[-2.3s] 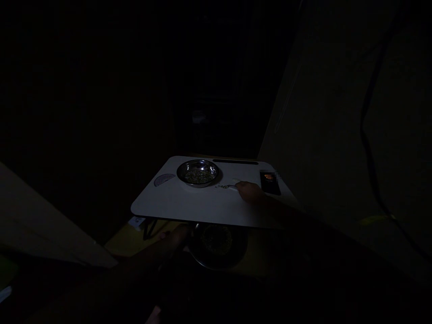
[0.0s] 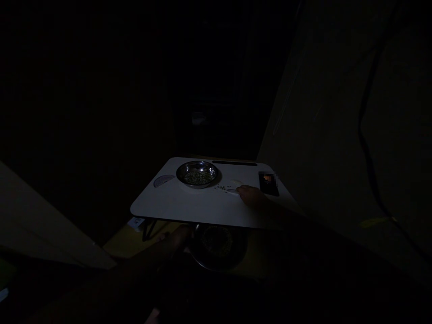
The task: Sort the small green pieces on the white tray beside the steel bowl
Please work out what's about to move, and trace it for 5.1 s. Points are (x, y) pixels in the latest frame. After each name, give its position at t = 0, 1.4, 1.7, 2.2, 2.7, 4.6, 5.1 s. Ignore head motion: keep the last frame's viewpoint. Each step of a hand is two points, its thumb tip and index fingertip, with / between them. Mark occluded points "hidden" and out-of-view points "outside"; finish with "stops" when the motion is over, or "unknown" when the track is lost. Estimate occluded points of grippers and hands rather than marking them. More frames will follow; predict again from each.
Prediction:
right hand: (240, 194)/(237, 192) (240, 196)/(236, 195) (238, 196)/(235, 195) (231, 196)/(230, 196) (228, 195)/(226, 194) (235, 199)/(229, 196) (242, 194)/(237, 193)

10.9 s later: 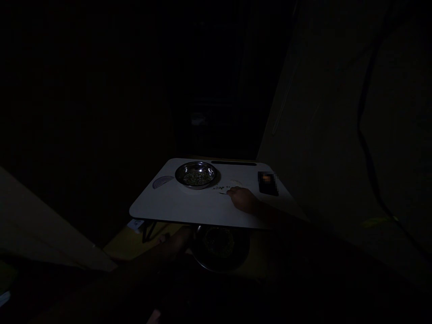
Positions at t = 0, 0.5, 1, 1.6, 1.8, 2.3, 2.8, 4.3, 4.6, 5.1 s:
clear plastic protractor: (225, 192) (221, 197) (218, 199) (218, 200) (218, 200) (218, 201) (218, 201) (217, 203) (217, 201) (218, 199)
small bunch of green pieces: (222, 193) (219, 199) (215, 202) stops
right hand: (234, 198)/(229, 197) (228, 202)/(225, 202) (226, 205)/(224, 205) (225, 207)/(224, 206) (225, 207)/(224, 206) (225, 208)/(221, 205) (224, 209)/(221, 205) (223, 203)/(221, 205) (222, 201)/(222, 204) (223, 199)/(223, 202)

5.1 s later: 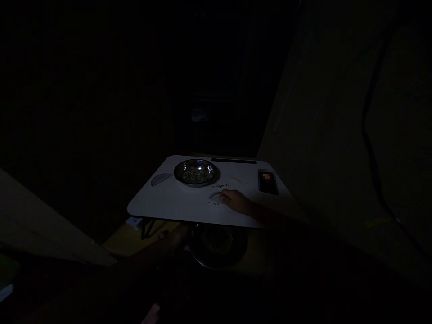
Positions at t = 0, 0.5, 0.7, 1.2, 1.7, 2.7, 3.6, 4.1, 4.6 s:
clear plastic protractor: (217, 197) (217, 197) (216, 198) (217, 197) (216, 198) (212, 207) (208, 214) (208, 220) (216, 227)
small bunch of green pieces: (214, 203) (214, 203) (214, 203) (214, 203) (214, 203) (209, 211) (207, 217) hidden hidden
right hand: (221, 198)/(221, 200) (220, 197)/(221, 202) (221, 198)/(221, 201) (220, 197)/(221, 201) (220, 199)/(220, 203) (217, 210)/(216, 211) (214, 215)/(209, 217) (218, 218)/(210, 221) (225, 225)/(215, 228)

